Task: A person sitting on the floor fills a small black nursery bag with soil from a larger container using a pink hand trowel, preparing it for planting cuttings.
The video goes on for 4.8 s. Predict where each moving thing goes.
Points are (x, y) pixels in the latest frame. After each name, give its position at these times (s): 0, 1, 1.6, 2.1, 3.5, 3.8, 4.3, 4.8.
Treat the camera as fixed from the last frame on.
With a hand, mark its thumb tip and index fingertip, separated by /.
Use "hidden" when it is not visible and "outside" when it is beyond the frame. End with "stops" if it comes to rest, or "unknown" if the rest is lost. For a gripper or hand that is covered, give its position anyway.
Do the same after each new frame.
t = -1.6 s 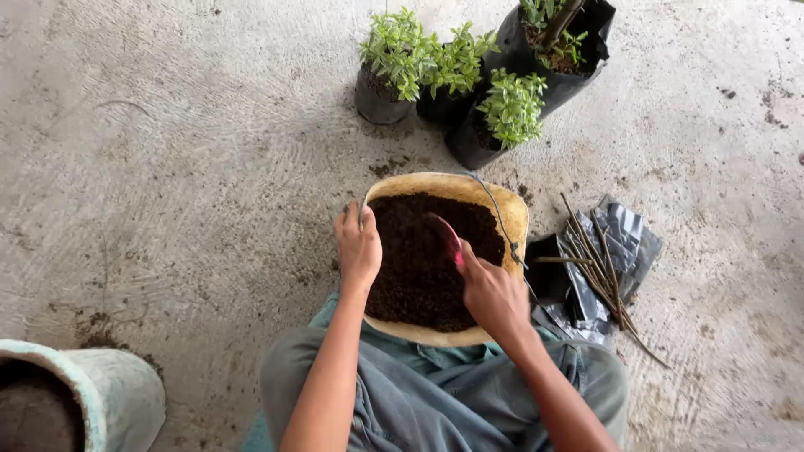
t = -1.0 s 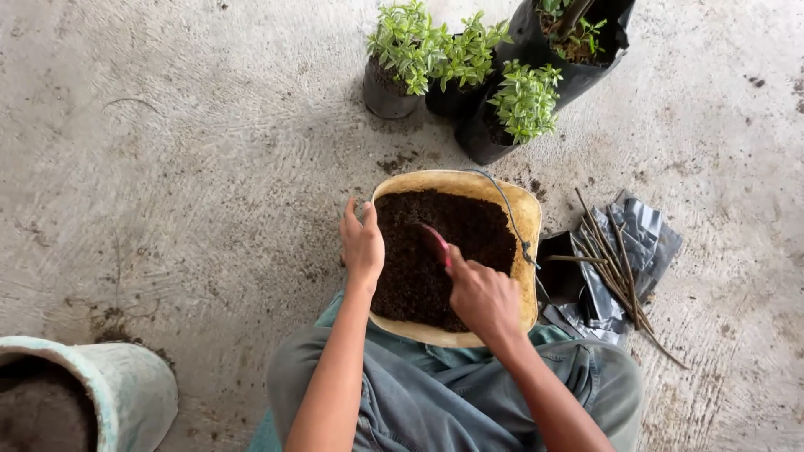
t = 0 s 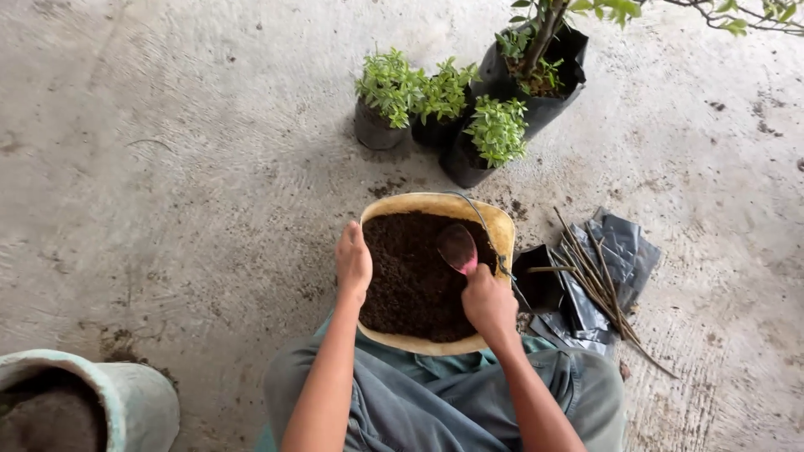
pink hand trowel: (466, 264) (418, 256) (415, 274) (422, 262) (655, 310) (631, 301) (583, 306) (574, 303)
yellow plastic soil container with wire handle: (433, 272) (434, 273) (434, 273) (434, 272) (539, 261) stops
left hand: (349, 219)/(349, 224) (350, 219)/(357, 226) (349, 221)/(353, 228) (348, 218)/(355, 225) (542, 181)/(490, 116) (591, 179)/(559, 108) (671, 218)/(662, 142) (686, 255)/(700, 226)
right hand: (472, 270)/(474, 283) (425, 269)/(434, 271) (417, 268)/(422, 292) (429, 260)/(431, 282) (673, 313)/(661, 343) (643, 308)/(638, 326) (589, 318)/(589, 317) (570, 323)/(572, 332)

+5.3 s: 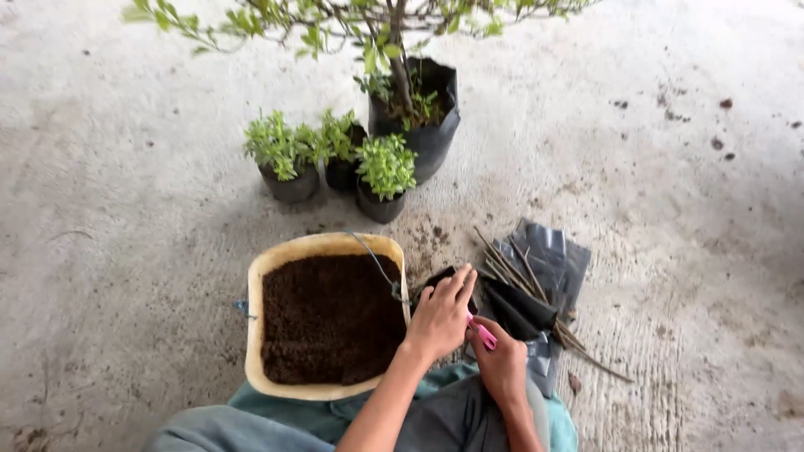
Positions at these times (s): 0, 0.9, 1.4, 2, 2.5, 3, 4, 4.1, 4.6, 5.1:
pink hand trowel: (475, 325) (467, 309) (482, 316) (389, 318) (360, 333) (341, 356) (339, 304) (339, 318) (318, 334) (315, 320)
yellow plastic soil container with wire handle: (328, 315) (328, 315) (328, 315) (328, 315) (274, 322) (276, 318) (298, 319) (300, 318) (314, 315) (319, 318)
left hand: (462, 310)/(475, 272) (458, 295)/(460, 290) (440, 295)/(444, 279) (219, 303)/(224, 290) (230, 286)/(245, 288) (221, 283)/(240, 292) (216, 290)/(246, 290) (216, 290)/(246, 291) (214, 289)/(248, 293) (209, 289)/(244, 297)
right hand: (468, 337)/(472, 320) (475, 316)/(480, 309) (504, 327)/(511, 318) (429, 323)/(433, 313) (369, 344)/(378, 339) (347, 355)/(359, 359) (343, 313)/(354, 320) (343, 325)/(359, 331) (315, 335)/(331, 344) (313, 323)/(328, 329)

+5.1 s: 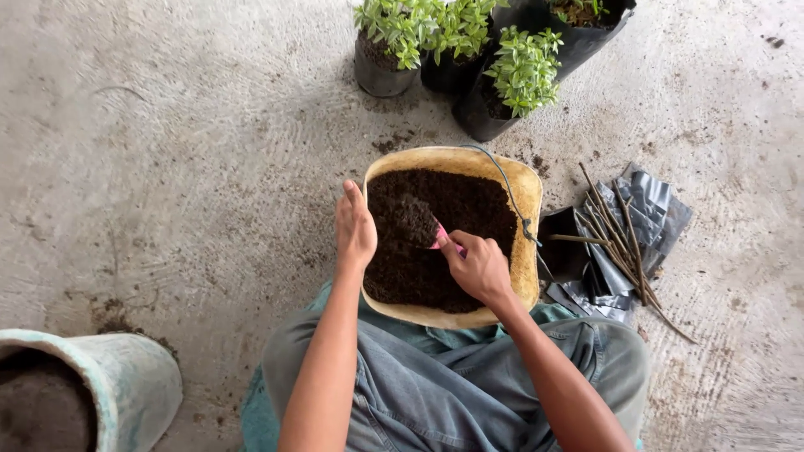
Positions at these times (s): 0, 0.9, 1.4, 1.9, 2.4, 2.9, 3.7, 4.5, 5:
pink hand trowel: (437, 236) (666, 285) (594, 268) (579, 257) (571, 260) (574, 262) (484, 238) (423, 239) (455, 268)
yellow plastic soil container with wire handle: (450, 236) (458, 239) (480, 237) (480, 237) (480, 237) (480, 237) (438, 230) (452, 235) (441, 221)
left hand: (344, 179)/(355, 192) (414, 197)/(405, 169) (612, 235)/(607, 224) (611, 237)/(598, 224) (613, 233)/(598, 227) (622, 243)/(611, 232) (346, 179)/(348, 178) (361, 184)/(372, 182) (356, 174)/(357, 180)
right hand: (439, 239)/(445, 247) (677, 292)/(662, 299) (601, 278)/(598, 281) (581, 274)/(584, 260) (576, 279)/(579, 267) (575, 286)/(582, 268) (491, 259)/(493, 244) (470, 254)/(432, 241) (473, 285)/(468, 275)

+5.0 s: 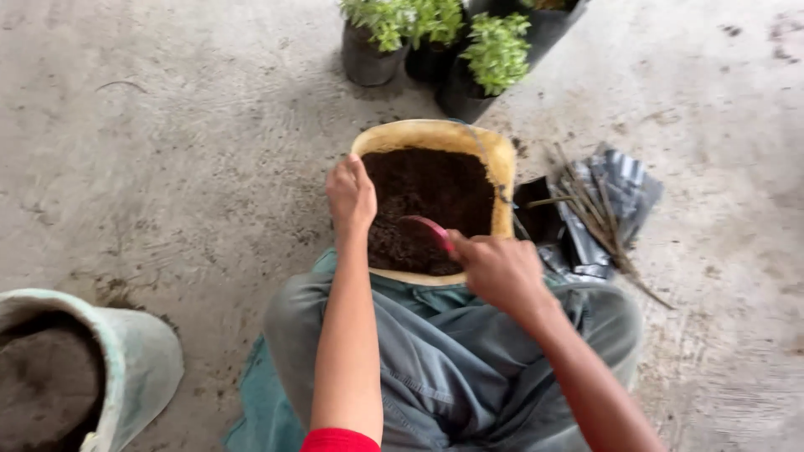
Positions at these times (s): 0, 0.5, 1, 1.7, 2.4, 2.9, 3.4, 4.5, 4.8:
pink hand trowel: (445, 240) (422, 224) (470, 203) (393, 206) (412, 228) (443, 214) (476, 252) (457, 241) (459, 203)
left hand: (352, 154)/(352, 163) (340, 165)/(349, 177) (332, 167)/(345, 180) (338, 163)/(345, 180) stops
right hand: (461, 254)/(457, 247) (440, 245)/(429, 232) (478, 207)/(478, 219) (405, 221)/(405, 217) (422, 224)/(434, 230) (445, 220)/(461, 233) (487, 267)/(496, 278) (461, 245)/(470, 254) (473, 208)/(456, 227)

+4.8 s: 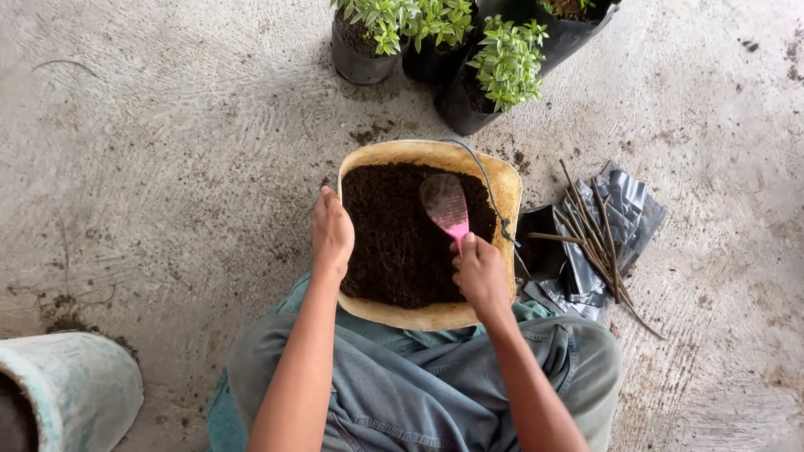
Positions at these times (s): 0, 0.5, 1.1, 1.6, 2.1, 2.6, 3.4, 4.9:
pink hand trowel: (457, 229) (408, 290) (448, 242) (451, 207) (406, 259) (406, 246) (460, 252) (535, 258)
yellow plastic soil container with wire handle: (427, 235) (421, 234) (432, 238) (431, 232) (433, 231) (426, 232) (411, 229) (418, 233)
left hand: (323, 186)/(327, 194) (321, 189)/(324, 195) (331, 198)/(334, 196) (325, 178)/(329, 185) (323, 178)/(335, 189) (322, 182)/(331, 189) (318, 184)/(314, 194) (418, 190)/(406, 163)
right hand: (473, 235)/(453, 254) (419, 289)/(425, 298) (458, 245)/(459, 262) (459, 220)/(461, 225) (411, 254)/(416, 271) (413, 242)/(415, 260) (469, 253)/(468, 274) (536, 280)/(541, 262)

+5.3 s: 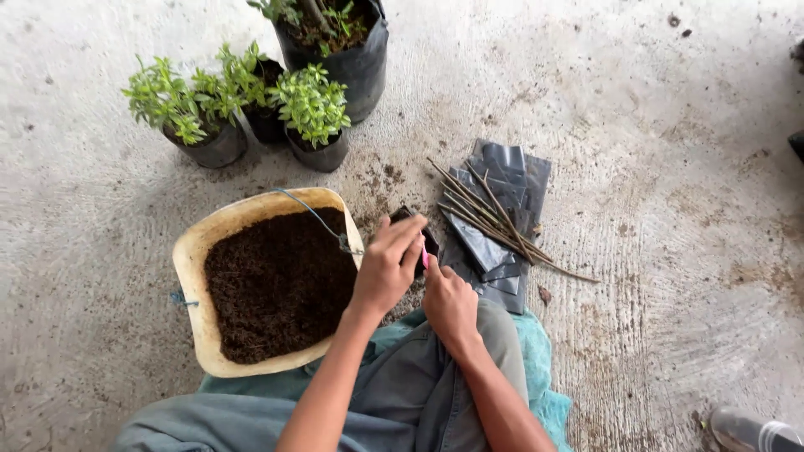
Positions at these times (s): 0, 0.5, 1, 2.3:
pink hand trowel: (425, 257) (427, 250) (435, 265) (413, 246)
left hand: (424, 238)/(428, 219) (400, 240)/(414, 216) (406, 232)/(405, 222) (415, 237)/(412, 230)
right hand: (430, 274)/(433, 257) (431, 265)/(434, 250) (441, 280)/(442, 273) (424, 253)/(428, 262)

